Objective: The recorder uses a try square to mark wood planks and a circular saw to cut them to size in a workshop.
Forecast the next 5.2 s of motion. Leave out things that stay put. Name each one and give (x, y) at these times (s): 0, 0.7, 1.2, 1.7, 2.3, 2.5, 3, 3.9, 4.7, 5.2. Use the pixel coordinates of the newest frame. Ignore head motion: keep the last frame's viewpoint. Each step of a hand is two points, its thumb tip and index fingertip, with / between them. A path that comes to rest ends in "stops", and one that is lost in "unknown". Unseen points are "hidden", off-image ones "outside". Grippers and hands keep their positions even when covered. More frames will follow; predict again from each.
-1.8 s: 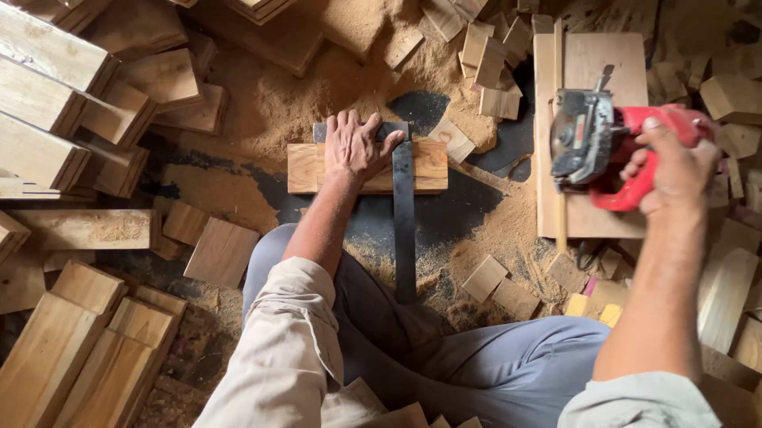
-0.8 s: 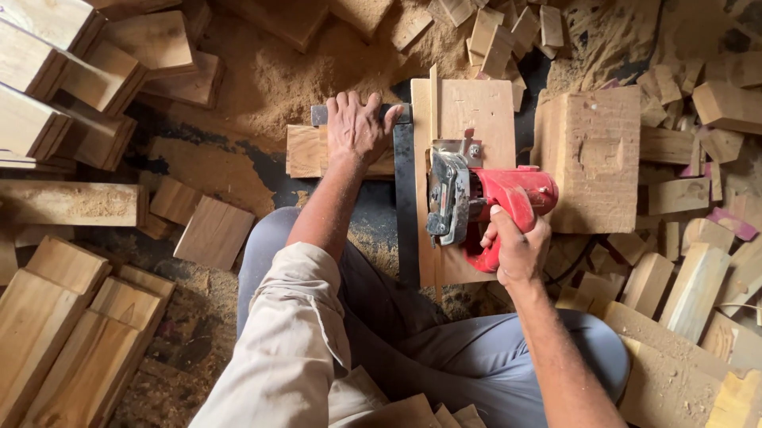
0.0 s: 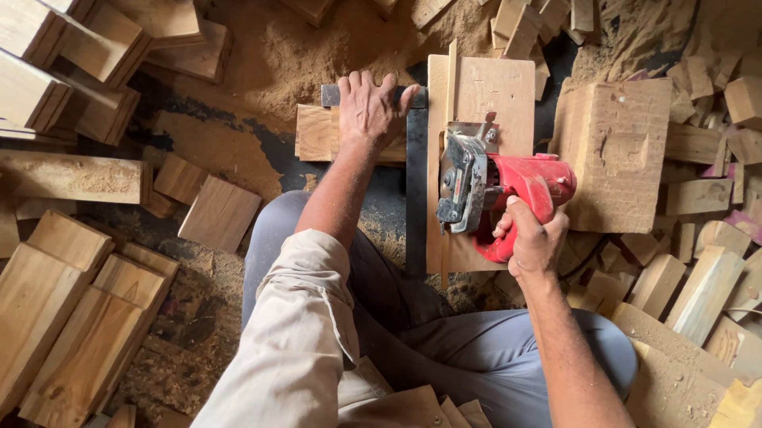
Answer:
red circular saw with wooden base: (491, 178) (491, 178) (491, 176) (489, 165) (484, 145) (482, 139) (480, 123) (568, 107) (640, 137) (650, 137)
left hand: (416, 87)/(389, 88) (417, 86)/(389, 88) (416, 85)/(388, 88) (414, 84)/(386, 89) (407, 81)/(382, 88) (405, 80)/(381, 86) (403, 76)/(379, 84) (402, 78)/(380, 82) (410, 83)/(385, 81) (408, 83)/(381, 85)
right hand: (514, 199)/(518, 188) (516, 197)/(511, 194) (515, 193)/(512, 188) (513, 179)/(510, 179) (510, 154)/(507, 156) (509, 148)/(506, 150) (509, 128)/(507, 132) (616, 106)/(610, 117) (693, 137)/(691, 128) (472, 164)/(485, 106)

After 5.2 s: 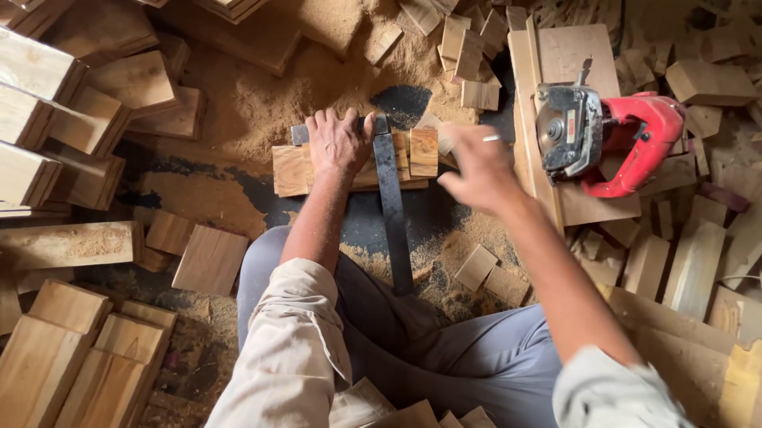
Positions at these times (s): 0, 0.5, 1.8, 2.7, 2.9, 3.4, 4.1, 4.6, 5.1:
red circular saw with wooden base: (589, 131) (589, 131) (589, 131) (589, 131) (589, 131) (589, 131) (594, 139) (461, 205) (447, 204)
black metal try square: (388, 184) (388, 184) (475, 139) (435, 151) (416, 173) (378, 186) stops
orange-grained wooden plank: (354, 163) (354, 163) (363, 141) (364, 175) (379, 174) (272, 189) stops
left hand: (372, 116)/(350, 121) (371, 114)/(349, 121) (367, 187)/(361, 117) (385, 175)/(379, 114) (404, 132)/(385, 97) (402, 113)/(382, 85) (384, 127)/(366, 111) (368, 122)/(350, 120) (366, 124)/(346, 122)
right hand: (445, 180)/(446, 125) (448, 119)/(500, 65) (448, 209)/(452, 207) (420, 217)/(427, 216) (409, 231)/(416, 230) (548, 150)/(566, 144) (630, 125)/(637, 126) (486, 214)/(485, 210) (469, 218)/(471, 209)

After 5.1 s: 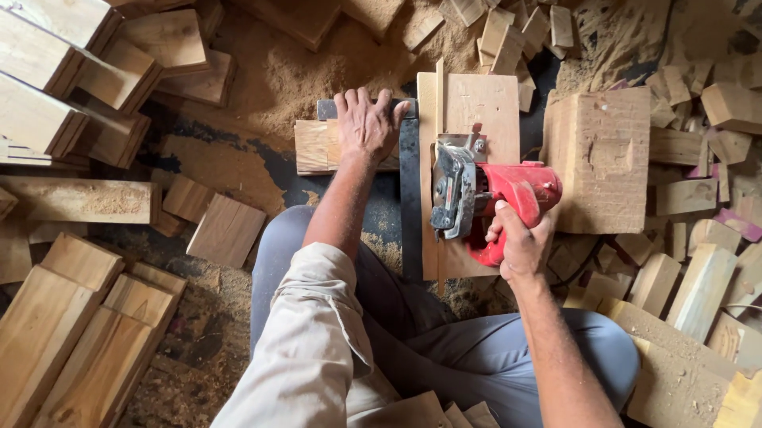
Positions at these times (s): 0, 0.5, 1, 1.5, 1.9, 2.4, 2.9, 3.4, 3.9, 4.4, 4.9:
red circular saw with wooden base: (480, 190) (478, 185) (476, 183) (476, 176) (474, 164) (467, 150) (463, 132) (461, 117) (517, 92) (610, 170) (633, 140)
left hand: (406, 104)/(385, 100) (407, 104)/(384, 99) (406, 103)/(385, 99) (405, 102)/(384, 99) (402, 101)/(382, 99) (397, 99)/(377, 100) (395, 97)/(377, 98) (394, 94)/(375, 97) (383, 97)/(366, 98) (394, 106)/(375, 103) (406, 106)/(387, 104)
right hand: (501, 204)/(504, 196) (503, 201)/(500, 201) (503, 198)/(504, 193) (504, 188)/(501, 188) (500, 174)/(499, 173) (497, 159)/(497, 160) (495, 141)/(494, 142) (493, 118)/(491, 114) (570, 86)/(564, 98) (661, 171)/(659, 163) (674, 136)/(693, 122)

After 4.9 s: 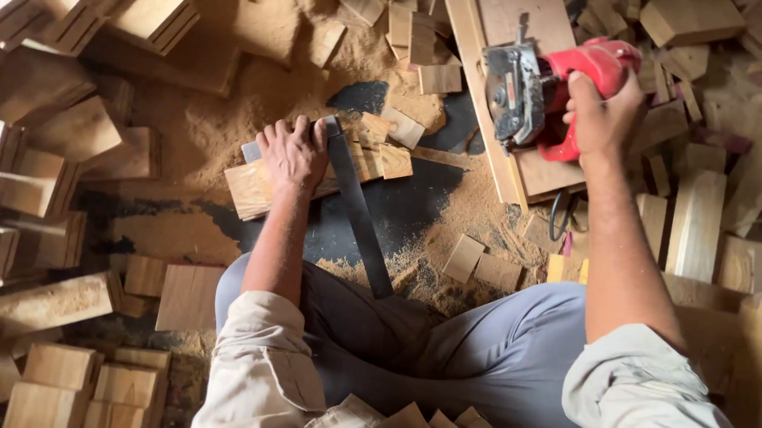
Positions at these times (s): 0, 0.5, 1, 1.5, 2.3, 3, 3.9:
black metal try square: (350, 187) (350, 187) (350, 187) (358, 158) (329, 153) (331, 164) (327, 169)
orange-grained wooden plank: (310, 176) (310, 176) (310, 176) (293, 160) (62, 324) outside outside
left hand: (322, 123)/(307, 127) (324, 123)/(308, 128) (322, 120)/(307, 124) (322, 125)/(300, 117) (67, 387)/outside outside outside
right hand: (578, 76)/(593, 57) (407, 181)/(379, 119) (364, 54)/(414, 6) (375, 226)/(383, 221) (347, 216)/(351, 212) (349, 221)/(353, 219) (342, 228)/(347, 224)

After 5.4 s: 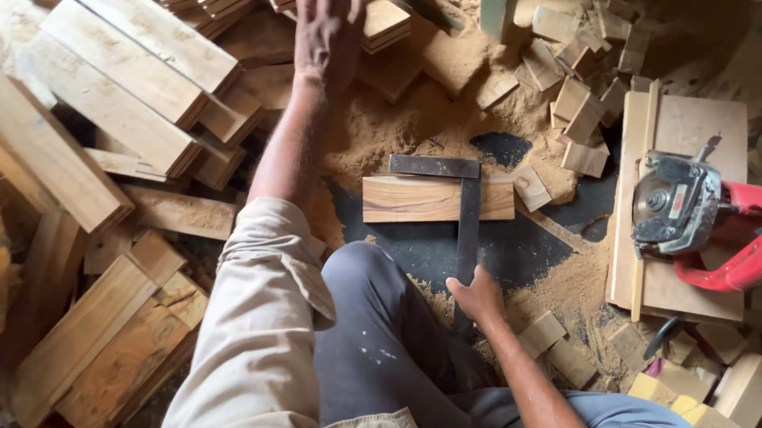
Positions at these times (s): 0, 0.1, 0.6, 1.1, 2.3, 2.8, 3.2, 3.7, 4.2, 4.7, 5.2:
black metal try square: (469, 220) (469, 219) (471, 221) (512, 227) (495, 220) (480, 213) (509, 193) (499, 204) (482, 227) (484, 218) (490, 223)
pale wooden plank: hidden hidden outside hidden (457, 202) (441, 203) (426, 180) (181, 393) (303, 293) stops
light brown wooden plank: hidden hidden hidden (371, 61) (371, 61) (371, 61) (371, 61) (371, 61) (371, 61) (371, 61) (399, 52)
left hand: (351, 37)/outside (362, 50)/(383, 9) (368, 23)/(358, 0) unknown
right hand: (451, 281)/(466, 280) (449, 281)/(464, 280) (451, 284)/(470, 279) (477, 276)/(483, 274) (477, 278)/(493, 279) (466, 270)/(478, 266) (491, 235)/(497, 237) (477, 245)/(483, 243) (469, 274)/(472, 272) (462, 273)/(470, 273) (468, 276)/(473, 275)

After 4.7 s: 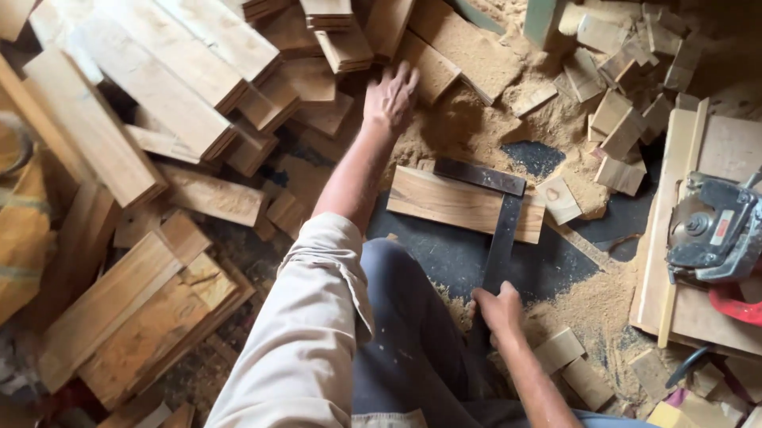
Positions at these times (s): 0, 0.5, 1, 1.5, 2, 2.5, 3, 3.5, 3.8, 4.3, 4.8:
red circular saw with wooden base: (720, 232) (720, 232) (720, 232) (720, 232) (720, 232) (720, 232) (720, 232) (726, 226) (706, 233) (578, 271) (566, 268)
black metal try square: (502, 238) (509, 244) (612, 236) (660, 221) (620, 220) (550, 218) (503, 235) (494, 233) stops
light brown wooden plank: (423, 68) (432, 68) outside (473, 199) (483, 209) (480, 195) (476, 204) (463, 200) stops
left hand: (407, 99)/(414, 69) (443, 86)/(469, 35) outside (536, 251)/(545, 185) (403, 162)/(382, 134) (481, 222)/(485, 167) (503, 187)/(488, 156) (497, 181)/(479, 152) (497, 182)/(474, 158) stops
right hand: (475, 291)/(483, 292) (482, 295)/(487, 295) (546, 280)/(546, 283) (579, 270)/(584, 277) (557, 265)/(567, 275) (512, 269)/(519, 266) (515, 260)/(526, 266) outside (753, 226)/outside (607, 283)/(610, 277) (592, 287)/(596, 276)

